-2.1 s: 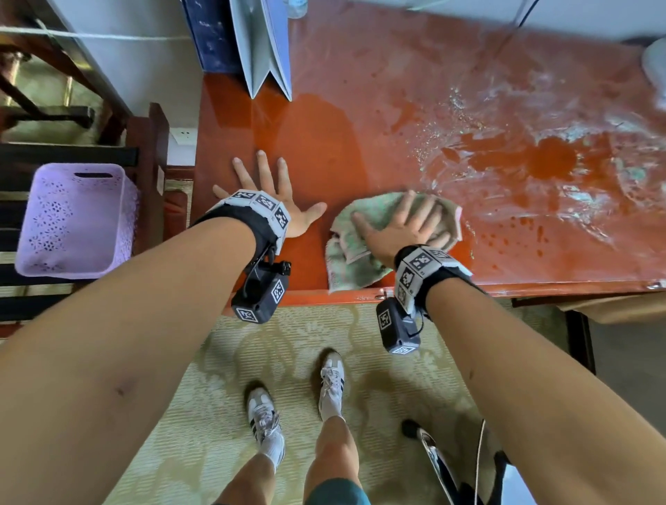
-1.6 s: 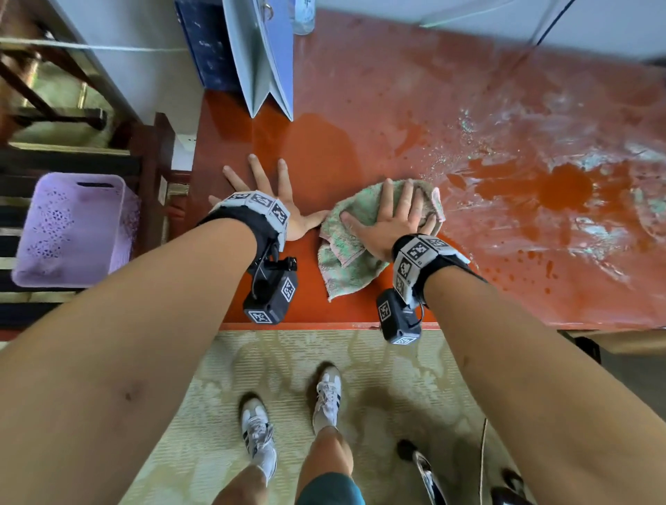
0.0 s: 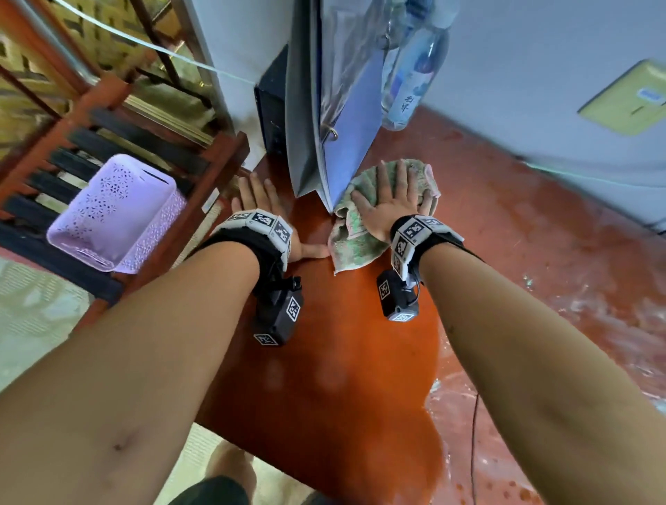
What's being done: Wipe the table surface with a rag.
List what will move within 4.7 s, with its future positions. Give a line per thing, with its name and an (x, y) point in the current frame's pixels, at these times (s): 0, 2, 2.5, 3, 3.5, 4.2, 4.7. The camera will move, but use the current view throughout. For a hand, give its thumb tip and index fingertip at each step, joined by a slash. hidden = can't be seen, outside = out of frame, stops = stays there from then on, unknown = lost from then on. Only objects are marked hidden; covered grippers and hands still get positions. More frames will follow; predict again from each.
green rag with pink trim: (381, 210) (404, 182) (424, 181) (426, 159) (443, 170) (450, 182) (460, 171)
right hand: (353, 193)/(380, 165) (382, 174)/(376, 134) (405, 173)/(414, 132) (402, 154)/(413, 107) (413, 162)/(435, 122) (417, 173)/(453, 140) (425, 157)/(461, 132)

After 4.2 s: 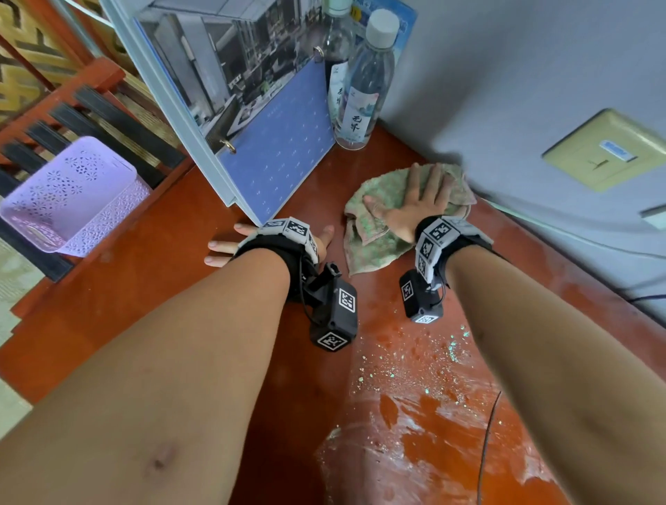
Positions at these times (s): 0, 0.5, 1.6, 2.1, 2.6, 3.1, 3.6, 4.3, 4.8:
green rag with pink trim: (402, 211) (413, 201) (410, 233) (393, 263) (376, 314) (342, 388) (345, 390) (314, 427) (310, 478)
left hand: (341, 218)/(283, 248) (339, 224)/(281, 247) (331, 224)/(292, 248) (329, 236)/(309, 245) (332, 264)/(283, 254) (272, 340)/(295, 280) (294, 359)/(295, 284) (274, 392)/(285, 315) (275, 390)/(283, 315)
right hand: (364, 197)/(414, 167) (372, 182)/(423, 160) (368, 211)/(431, 194) (342, 246)/(409, 217) (323, 299)/(392, 260) (288, 372)/(366, 325) (306, 364)/(364, 332) (287, 407)/(329, 365) (259, 453)/(333, 399)

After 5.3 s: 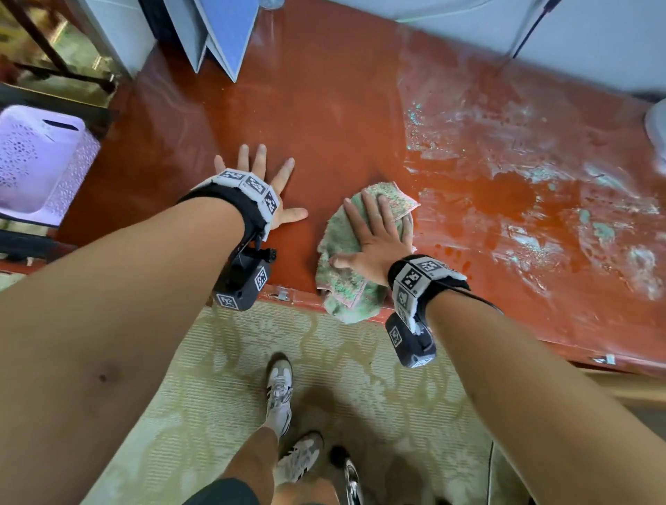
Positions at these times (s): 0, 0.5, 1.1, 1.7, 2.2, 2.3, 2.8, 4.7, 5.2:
green rag with pink trim: (365, 250) (329, 257) (354, 262) (437, 276) (426, 276) (426, 275) (457, 283) hidden hidden
left hand: (307, 208)/(289, 157) (305, 220)/(282, 169) (326, 223)/(303, 170) (363, 227)/(339, 173) (371, 230)/(332, 175) (371, 230)/(333, 174) (379, 232)/(337, 172) unknown
right hand: (328, 258)/(343, 200) (276, 274)/(311, 217) (318, 270)/(342, 222) (407, 258)/(449, 232) (412, 239)/(472, 238) (415, 244)/(469, 244) (451, 253)/(498, 249) unknown

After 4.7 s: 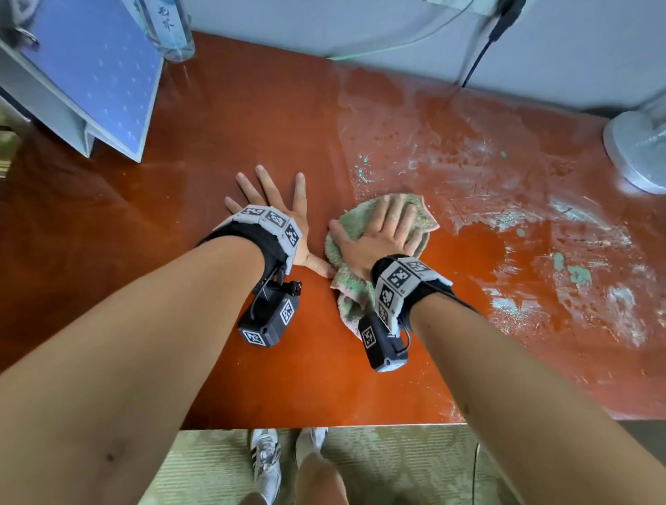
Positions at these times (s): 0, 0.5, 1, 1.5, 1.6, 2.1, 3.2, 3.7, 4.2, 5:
green rag with pink trim: hidden hidden (378, 156) (380, 163) (378, 172) (352, 172) (372, 127) (359, 117) (340, 126) (420, 125)

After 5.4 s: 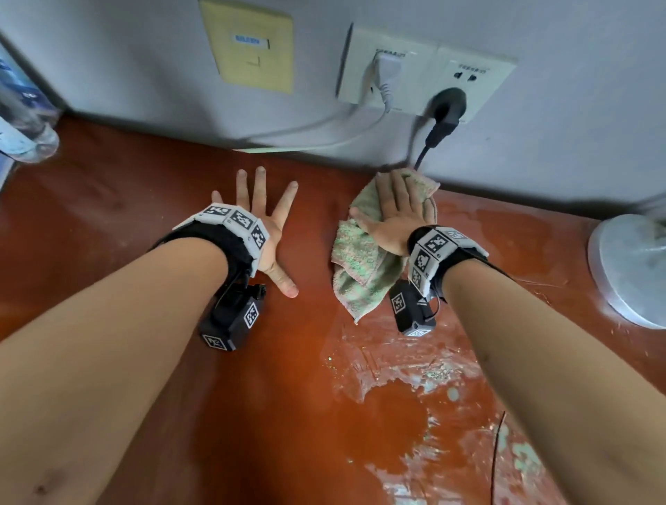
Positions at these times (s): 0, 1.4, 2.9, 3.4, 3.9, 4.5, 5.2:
green rag with pink trim: (382, 237) (330, 225) (409, 299) (438, 336) (336, 337) (411, 393) (422, 461)
left hand: (305, 297)/(291, 179) (313, 289)/(293, 176) (309, 361)/(307, 239) (315, 367)/(304, 244) (299, 395)/(292, 268) (299, 436)/(298, 313) (294, 477)/(293, 355)
right hand: (352, 210)/(379, 175) (295, 206)/(310, 169) (360, 280)/(404, 243) (406, 305)/(444, 268) (282, 344)/(309, 282) (361, 369)/(413, 324) (373, 424)/(431, 384)

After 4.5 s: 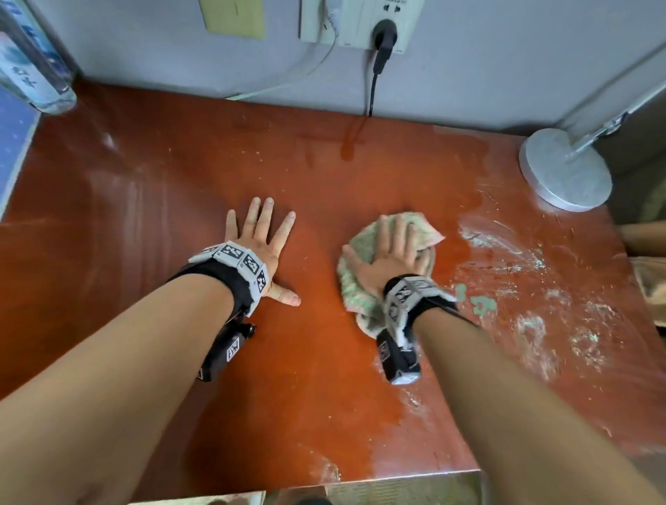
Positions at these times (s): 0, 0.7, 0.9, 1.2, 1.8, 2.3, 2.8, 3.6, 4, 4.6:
green rag with pink trim: (386, 266) (400, 314) (357, 314) (370, 343) (346, 382) (413, 401) (359, 437) (468, 446) (511, 428) (532, 396)
left hand: (300, 303)/(289, 209) (299, 330)/(288, 239) (299, 336)/(288, 246) (295, 355)/(290, 262) (294, 387)/(273, 291) (247, 447)/(220, 338) (254, 458)/(244, 340) (398, 452)/(405, 339) (451, 451)/(420, 314) (419, 373)/(402, 306)
right hand: (343, 247)/(382, 216) (357, 286)/(402, 259) (309, 302)/(349, 262) (323, 329)/(359, 283) (293, 386)/(328, 325) (361, 382)/(409, 341) (305, 456)/(333, 383) (426, 437)/(465, 386) (469, 400)/(516, 367) (495, 373)/(529, 333)

